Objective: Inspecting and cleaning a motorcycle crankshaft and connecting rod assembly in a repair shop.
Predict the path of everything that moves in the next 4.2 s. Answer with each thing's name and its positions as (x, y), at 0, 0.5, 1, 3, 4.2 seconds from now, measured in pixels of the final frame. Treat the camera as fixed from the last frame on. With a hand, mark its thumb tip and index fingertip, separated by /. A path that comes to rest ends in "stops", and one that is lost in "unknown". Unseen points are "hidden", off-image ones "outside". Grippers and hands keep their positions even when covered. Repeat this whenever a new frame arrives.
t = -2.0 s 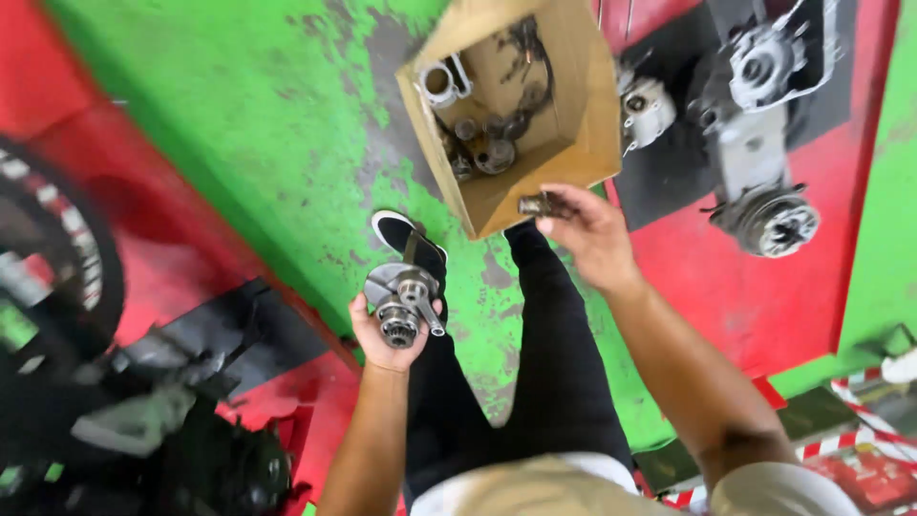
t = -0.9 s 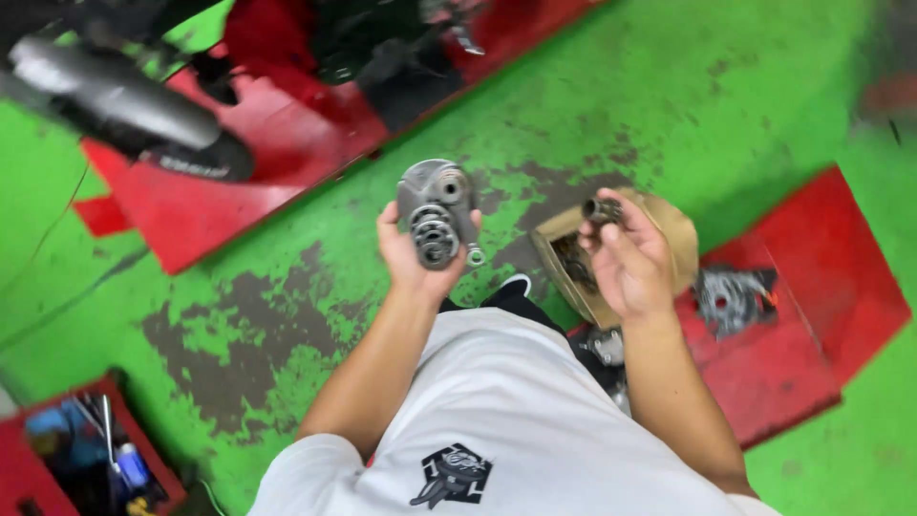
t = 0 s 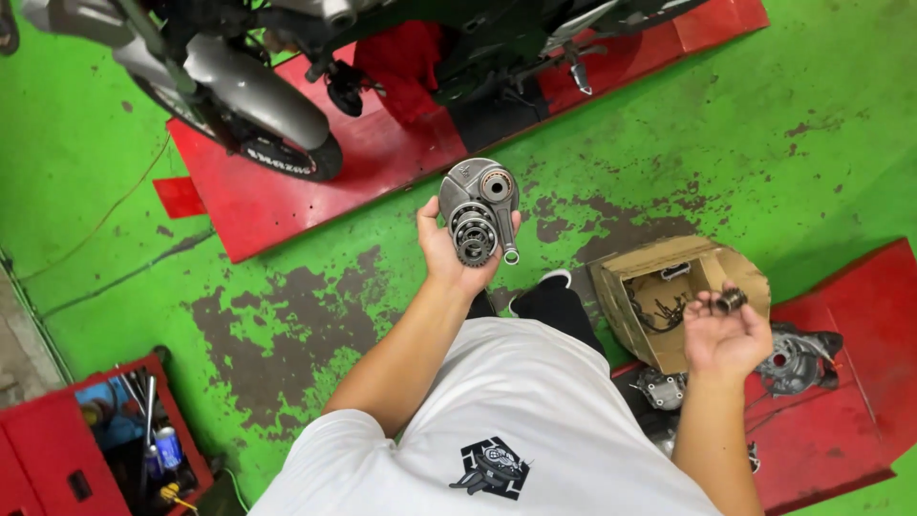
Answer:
crankshaft and connecting rod assembly: (477, 209) (605, 106) outside outside outside
small dark metal sleeve: (728, 302) (670, 372) (749, 305) outside hidden
left hand: (428, 217)/(460, 205) (572, 87)/(608, 88) outside outside outside
right hand: (742, 306)/(732, 288) (679, 372)/(670, 365) (749, 316)/(741, 309) outside outside

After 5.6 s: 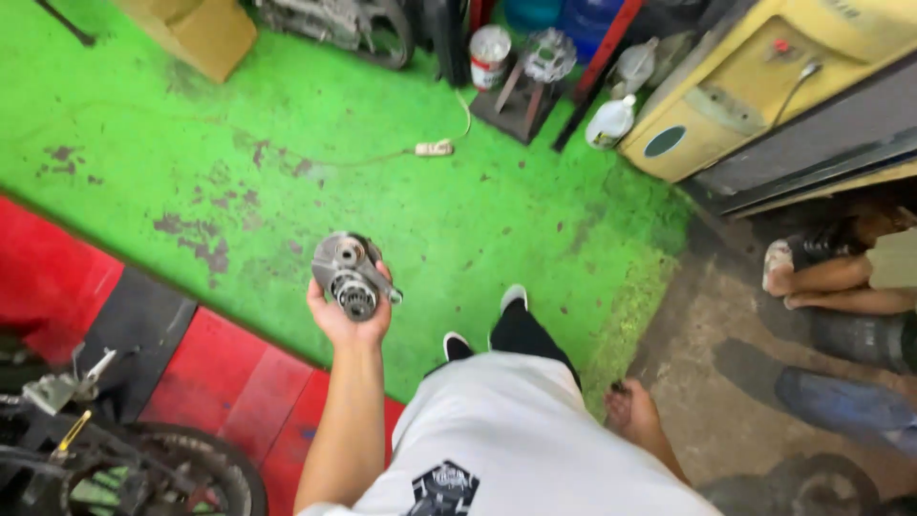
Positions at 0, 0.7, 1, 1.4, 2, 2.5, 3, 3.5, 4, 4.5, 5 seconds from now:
crankshaft and connecting rod assembly: (351, 275) (279, 112) (229, 27) outside outside outside outside outside outside outside outside
small dark metal sleeve: (619, 388) (564, 101) (498, 8) outside outside outside stops
left hand: (319, 273)/(344, 246) (248, 113)/(262, 91) (198, 30)/(215, 15) outside outside outside outside outside outside outside outside
right hand: (623, 378)/(615, 381) (562, 90)/(564, 95) (491, 4)/(496, 3) outside outside outside outside outside outside outside outside

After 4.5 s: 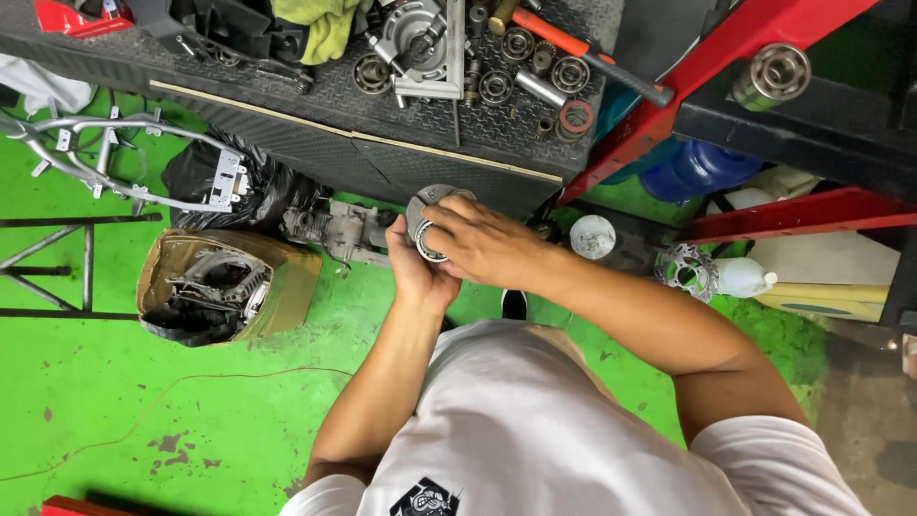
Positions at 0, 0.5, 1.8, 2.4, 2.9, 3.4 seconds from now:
crankshaft and connecting rod assembly: (437, 222) (432, 225) (413, 246) (382, 269) (362, 308) (419, 238)
cylindrical stack of ball bearings: (771, 76) (771, 76) (772, 69) (598, 78) (421, 33) (412, 44)
left hand: (401, 207)/(445, 204) (394, 211)/(433, 210) (377, 243)/(408, 219) (346, 274)/(372, 247) (324, 315)/(350, 286) (386, 227)/(426, 203)
right hand: (443, 266)/(429, 241) (439, 268)/(424, 237) (730, 90)/(781, 74) (572, 110)/(597, 89) (402, 66)/(427, 44) (441, 285)/(440, 240)

